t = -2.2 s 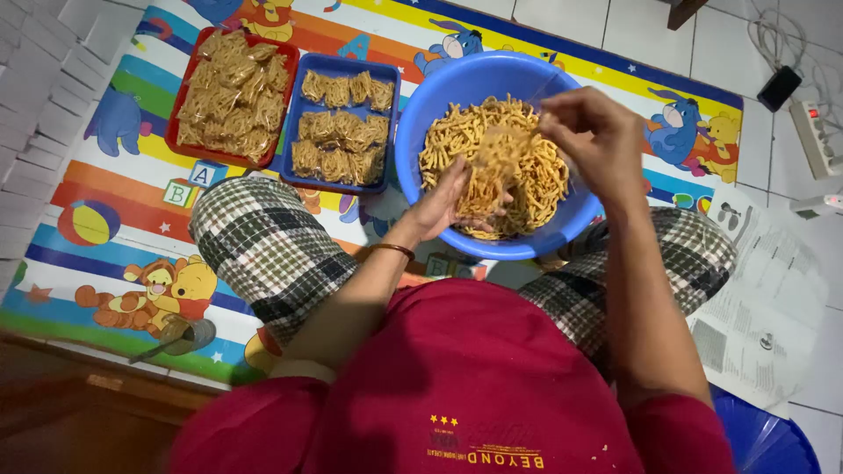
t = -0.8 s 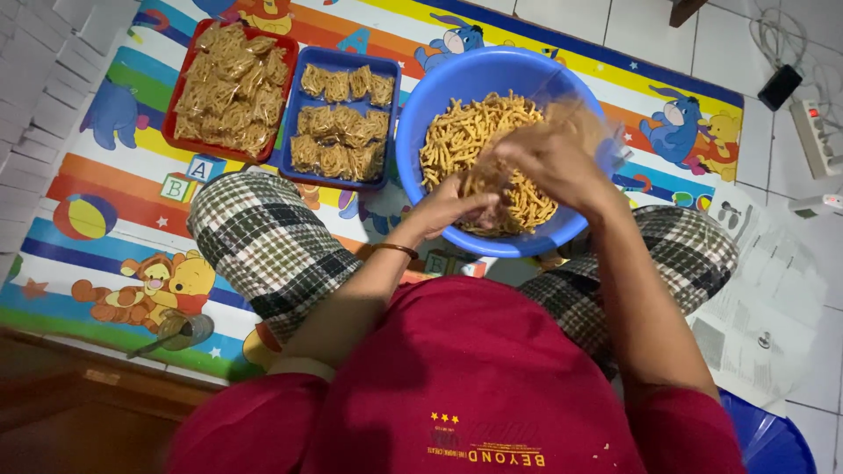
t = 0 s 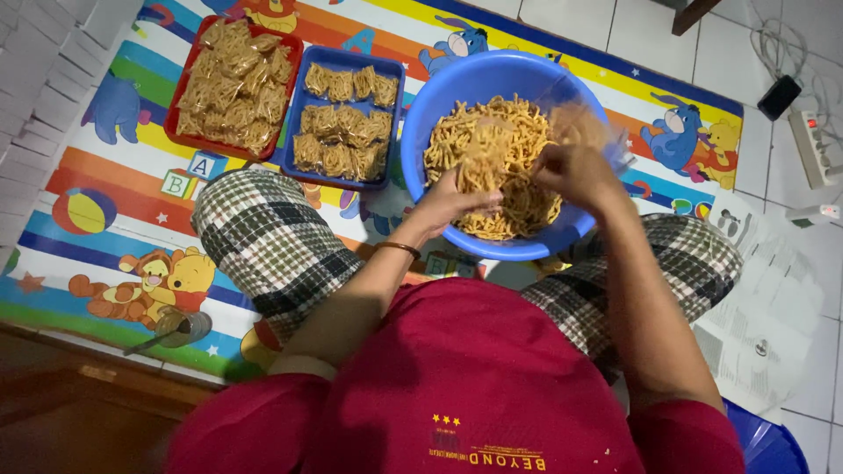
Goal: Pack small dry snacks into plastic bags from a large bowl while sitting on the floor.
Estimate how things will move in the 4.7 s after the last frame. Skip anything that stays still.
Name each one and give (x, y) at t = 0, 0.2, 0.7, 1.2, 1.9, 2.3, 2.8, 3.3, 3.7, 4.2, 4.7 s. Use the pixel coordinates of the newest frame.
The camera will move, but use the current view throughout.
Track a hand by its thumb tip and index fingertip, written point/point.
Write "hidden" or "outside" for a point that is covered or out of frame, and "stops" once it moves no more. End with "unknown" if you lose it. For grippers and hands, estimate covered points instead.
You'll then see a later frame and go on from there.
small clear plastic bag of snack sticks: (483, 165) (491, 168) (497, 183) (496, 187) (485, 186) (479, 177) (457, 146) (457, 153) (487, 180) stops
left hand: (496, 196)/(492, 171) (497, 200)/(497, 178) (496, 214)/(502, 189) (499, 215)/(505, 188) (492, 202)/(495, 182) (487, 194)/(485, 169) (463, 159)/(457, 140) (435, 136)/(453, 130) (464, 162)/(483, 158) (490, 215)/(490, 168) (488, 214)/(489, 168)
right hand: (537, 180)/(540, 174) (551, 138)/(556, 123) (544, 147)/(531, 139) (540, 145)/(528, 133) (519, 161)/(503, 146) (503, 171)/(493, 154) (526, 171)/(527, 163) (514, 169)/(517, 159) (548, 132)/(540, 112) (522, 148)/(526, 131) (510, 166)/(519, 160)

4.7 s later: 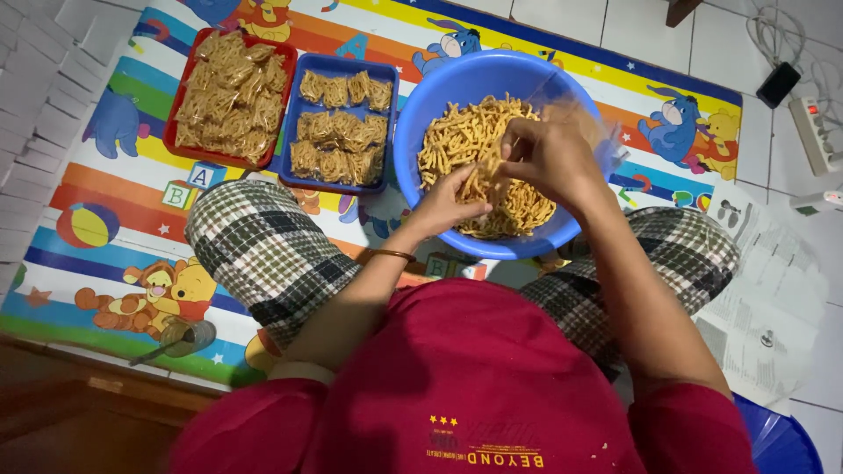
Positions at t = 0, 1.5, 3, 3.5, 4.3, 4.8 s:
small clear plastic bag of snack sticks: (483, 182) (482, 193) (468, 157) (485, 182) stops
left hand: (484, 213)/(484, 166) (479, 216)/(483, 175) (451, 153)/(454, 135) (459, 169)/(490, 158) (482, 206)/(476, 165) (487, 208)/(485, 164)
right hand: (503, 164)/(512, 158) (490, 180)/(489, 173) (525, 123)/(522, 107) (521, 117)/(525, 97) (518, 157)/(516, 140) (510, 150)/(510, 139)

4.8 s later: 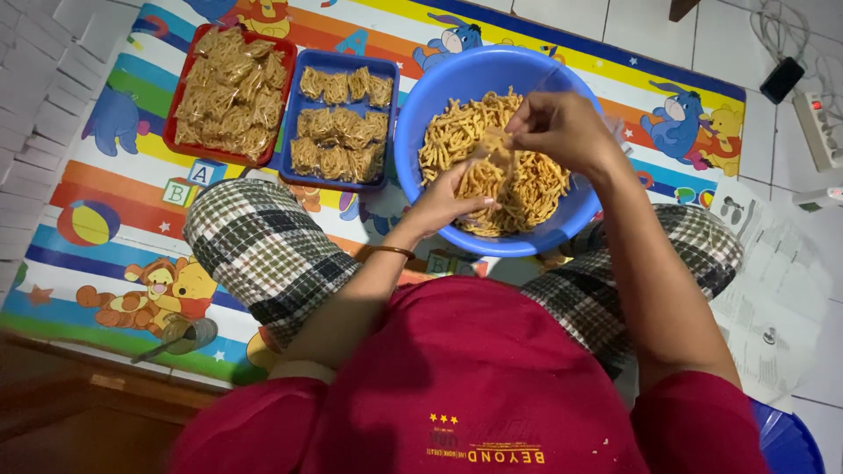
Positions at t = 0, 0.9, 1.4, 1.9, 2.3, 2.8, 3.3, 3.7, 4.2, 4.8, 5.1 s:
small clear plastic bag of snack sticks: (485, 175) (479, 177) (486, 181) (481, 256) (477, 264) (455, 225) (480, 185) (450, 157) (461, 181) (457, 164) (437, 179)
left hand: (489, 205)/(486, 160) (485, 200)/(481, 159) (487, 208)/(486, 168) (486, 244)/(486, 234) (484, 291)/(490, 242) (454, 214)/(396, 176) (483, 218)/(478, 197) (457, 178)/(457, 162) (465, 188)/(464, 173) (454, 178)/(453, 157) (418, 153)/(473, 163)
right hand: (510, 146)/(511, 135) (507, 156)/(510, 172) (500, 181)/(516, 188) (493, 216)/(499, 227) (485, 254)/(492, 250) (493, 258)/(482, 259) (492, 165)/(486, 158) (501, 120)/(498, 114) (500, 179)/(504, 175) (539, 146)/(533, 127) (519, 154)/(521, 146)

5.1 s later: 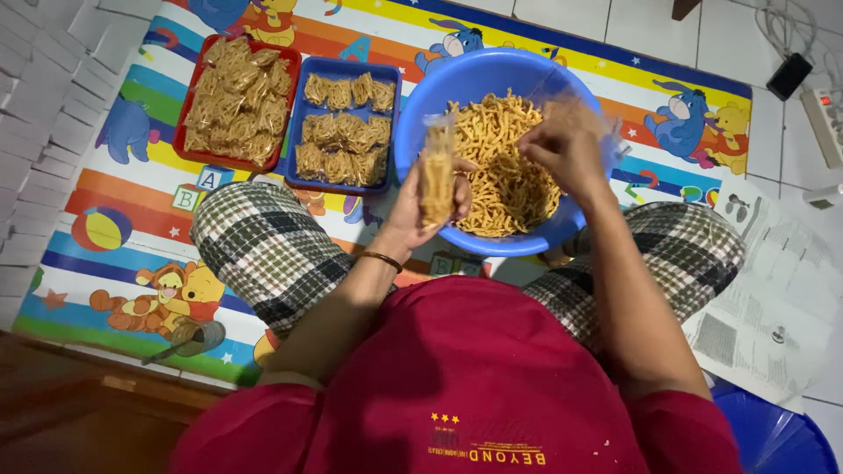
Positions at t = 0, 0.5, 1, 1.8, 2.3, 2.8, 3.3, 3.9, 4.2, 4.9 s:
small clear plastic bag of snack sticks: (437, 178) (403, 168) (421, 182) (466, 216) (493, 189) (482, 185) (484, 192) (496, 206) (500, 239) (488, 270)
left hand: (418, 152)/(472, 162) (382, 139)/(443, 132) (405, 146)/(471, 157) (463, 176)/(517, 212) (492, 226)/(489, 188) (464, 191)/(438, 134) (463, 194)/(438, 139) (488, 227)/(482, 162) (518, 280)/(514, 225) (509, 269)/(525, 247)
right hand: (520, 152)/(521, 144) (475, 156)/(475, 150) (468, 157)/(470, 148) (495, 141)/(492, 130) (545, 128)/(549, 120) (546, 159)/(561, 116) (526, 192)/(548, 152) (518, 203)/(535, 157) (513, 228)/(528, 171) (496, 232)/(471, 210)

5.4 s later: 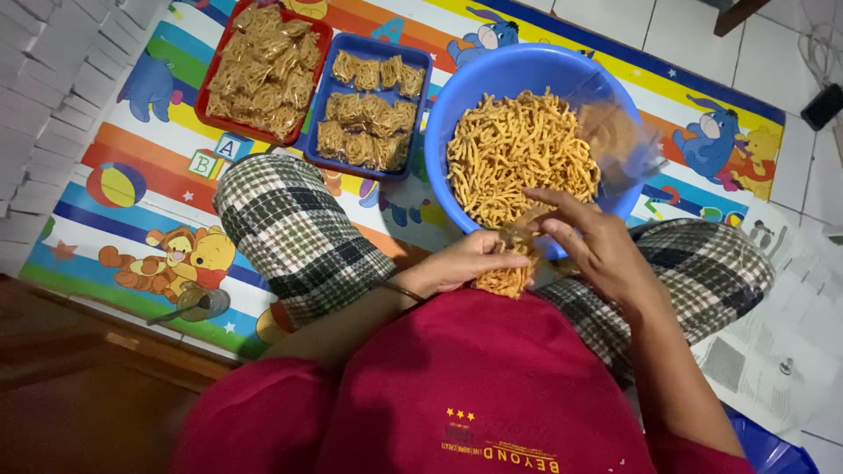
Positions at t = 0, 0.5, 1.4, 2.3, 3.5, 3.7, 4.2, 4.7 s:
small clear plastic bag of snack sticks: (507, 265) (502, 269) (503, 265) (499, 268) (466, 220) (468, 229) (462, 243) (472, 244)
left hand: (519, 263)/(527, 253) (509, 265)/(512, 255) (521, 275)/(526, 253) (513, 274)/(525, 248) (448, 186)/(488, 192) (480, 247)/(485, 210) (472, 257)/(481, 220) (444, 195)/(492, 223)
right hand: (546, 220)/(524, 188) (530, 242)/(510, 211) (523, 239)/(520, 235) (512, 238)/(510, 230) (487, 153)/(491, 143) (513, 145)/(513, 138) (486, 156)/(488, 147) (520, 174)/(518, 159)

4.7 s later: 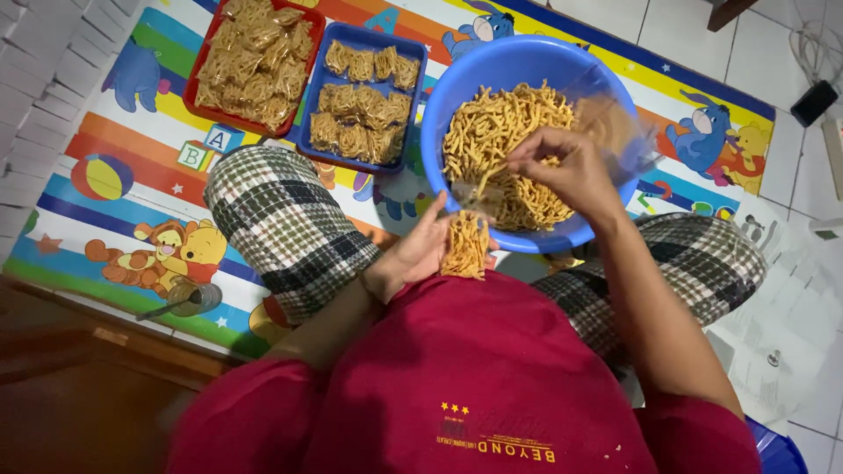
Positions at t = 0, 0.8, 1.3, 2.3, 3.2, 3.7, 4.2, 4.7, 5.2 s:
small clear plastic bag of snack sticks: (466, 240) (469, 251) (468, 258) (472, 244) (472, 255) (471, 242) (470, 238) (473, 243) (475, 246)
yellow snack stick: (490, 175) (473, 226) hidden hidden hidden hidden hidden hidden hidden
yellow snack stick: hidden hidden hidden (493, 190) (475, 234) hidden hidden hidden hidden
left hand: (439, 191)/(486, 219) (447, 196)/(490, 226) (475, 223)/(497, 224) (448, 198)/(494, 226) (483, 264)/(494, 237) (480, 257)/(484, 229) (475, 254)/(490, 216) (481, 264)/(497, 224) (463, 216)/(497, 242)
right hand: (515, 169)/(513, 155) (479, 233)/(471, 224) (477, 231)/(466, 235) (511, 185)/(507, 179) (489, 238)/(483, 233) (514, 162)/(506, 165) (505, 137)/(503, 137) (521, 170)/(509, 144) (497, 200)/(489, 184)

